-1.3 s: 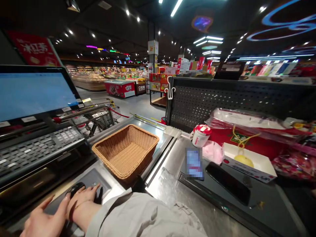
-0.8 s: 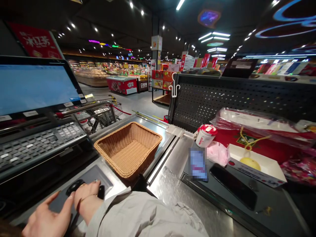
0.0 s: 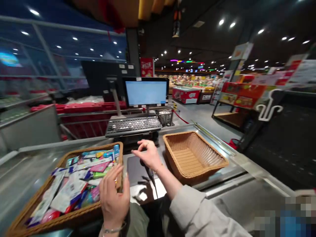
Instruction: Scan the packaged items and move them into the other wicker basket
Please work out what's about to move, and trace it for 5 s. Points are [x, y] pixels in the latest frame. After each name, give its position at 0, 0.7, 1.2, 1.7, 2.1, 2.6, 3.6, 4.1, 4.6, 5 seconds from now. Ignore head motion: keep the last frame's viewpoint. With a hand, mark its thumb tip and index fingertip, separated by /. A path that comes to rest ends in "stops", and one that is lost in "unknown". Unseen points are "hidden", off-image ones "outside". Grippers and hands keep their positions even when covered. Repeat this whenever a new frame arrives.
black handheld barcode scanner: [146, 165] [146, 165] [146, 165] [146, 165] [142, 159] [141, 149] [138, 144] [136, 145] [134, 146] [133, 146]
slim white and blue toothbrush pack: [92, 163] [92, 163] [92, 163] [92, 163] [92, 163] [92, 163] [92, 160] [114, 140] [120, 137] [120, 137]
left hand: [128, 176]/[125, 166] [106, 178]/[103, 168] [102, 171]/[101, 156] [101, 174]/[101, 159] [103, 176]/[105, 161] [96, 166]/[98, 156] [91, 163]/[89, 163] [112, 146]/[111, 142] [117, 143]/[116, 139] [118, 143]/[116, 138]
right hand: [134, 151]/[138, 152] [130, 139]/[131, 137] [142, 164]/[148, 155] [146, 167]/[151, 163] [145, 163]/[149, 159] [145, 156]/[144, 151] [139, 150]/[141, 148] [140, 152]/[140, 147] stops

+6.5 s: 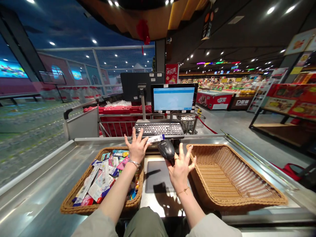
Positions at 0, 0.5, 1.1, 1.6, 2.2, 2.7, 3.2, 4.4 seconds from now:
black handheld barcode scanner: [167, 150] [201, 154] [258, 161] [251, 160] [224, 152] [184, 154] [162, 160] [150, 157]
slim white and blue toothbrush pack: [155, 139] [180, 141] [219, 154] [216, 172] [207, 172] stops
left hand: [150, 143]/[149, 138] [176, 144]/[174, 139] [212, 153]/[212, 149] [201, 167]/[211, 162] [200, 152]/[196, 144] [180, 158]/[186, 139] [158, 166]/[164, 147] [105, 176]/[108, 167]
right hand: [169, 158]/[171, 151] [197, 162]/[204, 160] [250, 166]/[254, 172] [248, 165]/[254, 165] [224, 159]/[226, 157] [186, 159]/[187, 150] [163, 166]/[163, 157] [150, 163]/[151, 158]

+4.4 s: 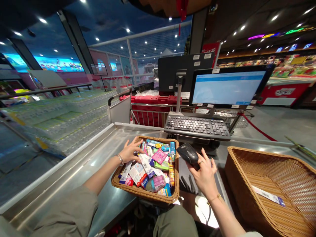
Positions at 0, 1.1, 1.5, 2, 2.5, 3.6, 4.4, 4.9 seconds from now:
black handheld barcode scanner: [189, 155] [191, 152] [189, 152] [190, 152] [192, 153] [276, 161] outside outside
slim white and blue toothbrush pack: [143, 160] [174, 138] [177, 136] [179, 134] [181, 133] [228, 140] [273, 158] [273, 193]
left hand: [141, 162]/[144, 154] [165, 138]/[164, 136] [168, 137]/[167, 135] [169, 135]/[168, 133] [171, 134]/[170, 132] [209, 136]/[208, 134] [245, 145]/[245, 143] [254, 154]/[269, 139]
right hand: [189, 163]/[189, 157] [194, 161]/[193, 152] [194, 163]/[192, 153] [196, 163]/[193, 155] [197, 163]/[195, 154] [272, 169]/[275, 165] outside outside

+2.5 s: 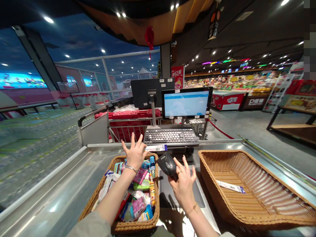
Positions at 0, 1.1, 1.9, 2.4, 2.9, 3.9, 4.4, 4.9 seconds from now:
black handheld barcode scanner: [168, 165] [224, 159] [265, 165] [266, 166] [236, 160] [177, 162] [168, 164] [169, 166]
slim white and blue toothbrush pack: [156, 148] [187, 148] [211, 156] [231, 190] stops
left hand: [148, 151]/[146, 149] [180, 147]/[178, 145] [206, 150]/[206, 148] [213, 156]/[219, 142] [196, 157]/[198, 142] [140, 169]/[141, 157] [145, 181]/[136, 172] [142, 180]/[133, 175]
right hand: [172, 175]/[170, 167] [222, 167]/[225, 163] [261, 172]/[265, 171] [262, 172]/[266, 172] [233, 167]/[238, 164] [177, 170]/[179, 167] [169, 174]/[171, 170] [170, 174]/[172, 171]

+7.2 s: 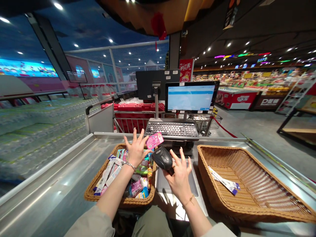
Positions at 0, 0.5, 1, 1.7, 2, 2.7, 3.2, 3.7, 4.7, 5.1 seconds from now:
black handheld barcode scanner: [162, 159] [184, 153] [215, 153] [247, 157] [265, 163] [236, 155] [197, 150] [178, 150] [169, 152] [168, 152]
flat pink packet: [155, 140] [167, 138] [187, 141] [208, 146] [221, 152] [219, 185] stops
left hand: [151, 149]/[149, 136] [163, 148]/[161, 134] [183, 150]/[181, 135] [204, 156]/[205, 139] [213, 158]/[218, 143] [200, 151]/[199, 138] unknown
right hand: [165, 167]/[166, 161] [184, 162]/[187, 157] [212, 160]/[217, 153] [241, 164]/[254, 159] [257, 168]/[267, 167] [233, 163]/[239, 160] [196, 157]/[200, 153] [177, 157]/[180, 155] [170, 158]/[171, 157] [169, 159]/[170, 157]

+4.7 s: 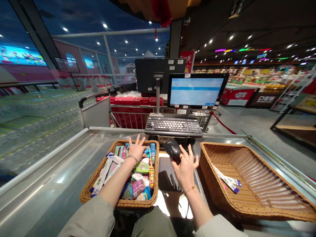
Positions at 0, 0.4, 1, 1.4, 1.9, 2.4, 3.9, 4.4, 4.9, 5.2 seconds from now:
black handheld barcode scanner: [173, 150] [171, 150] [171, 150] [171, 150] [171, 150] [172, 150] [167, 154] [183, 147] [209, 144] [233, 146]
small light blue package: [147, 152] [143, 149] [141, 152] [143, 155] [143, 154] [143, 151] [153, 141] [165, 139] [185, 139] [198, 141]
left hand: [148, 154]/[148, 149] [142, 151]/[141, 150] [138, 147]/[137, 153] [138, 149]/[135, 149] [143, 159]/[141, 153] [140, 153]/[140, 152] [150, 144]/[151, 141] [162, 142]/[162, 137] [181, 143]/[181, 138] [194, 144]/[194, 139]
right hand: [174, 157]/[174, 155] [173, 158]/[174, 155] [173, 158]/[173, 156] [173, 158]/[174, 156] [173, 158]/[174, 157] [174, 158]/[174, 156] [171, 162]/[171, 158] [184, 155]/[185, 153] [209, 152]/[210, 150] [231, 156]/[233, 152]

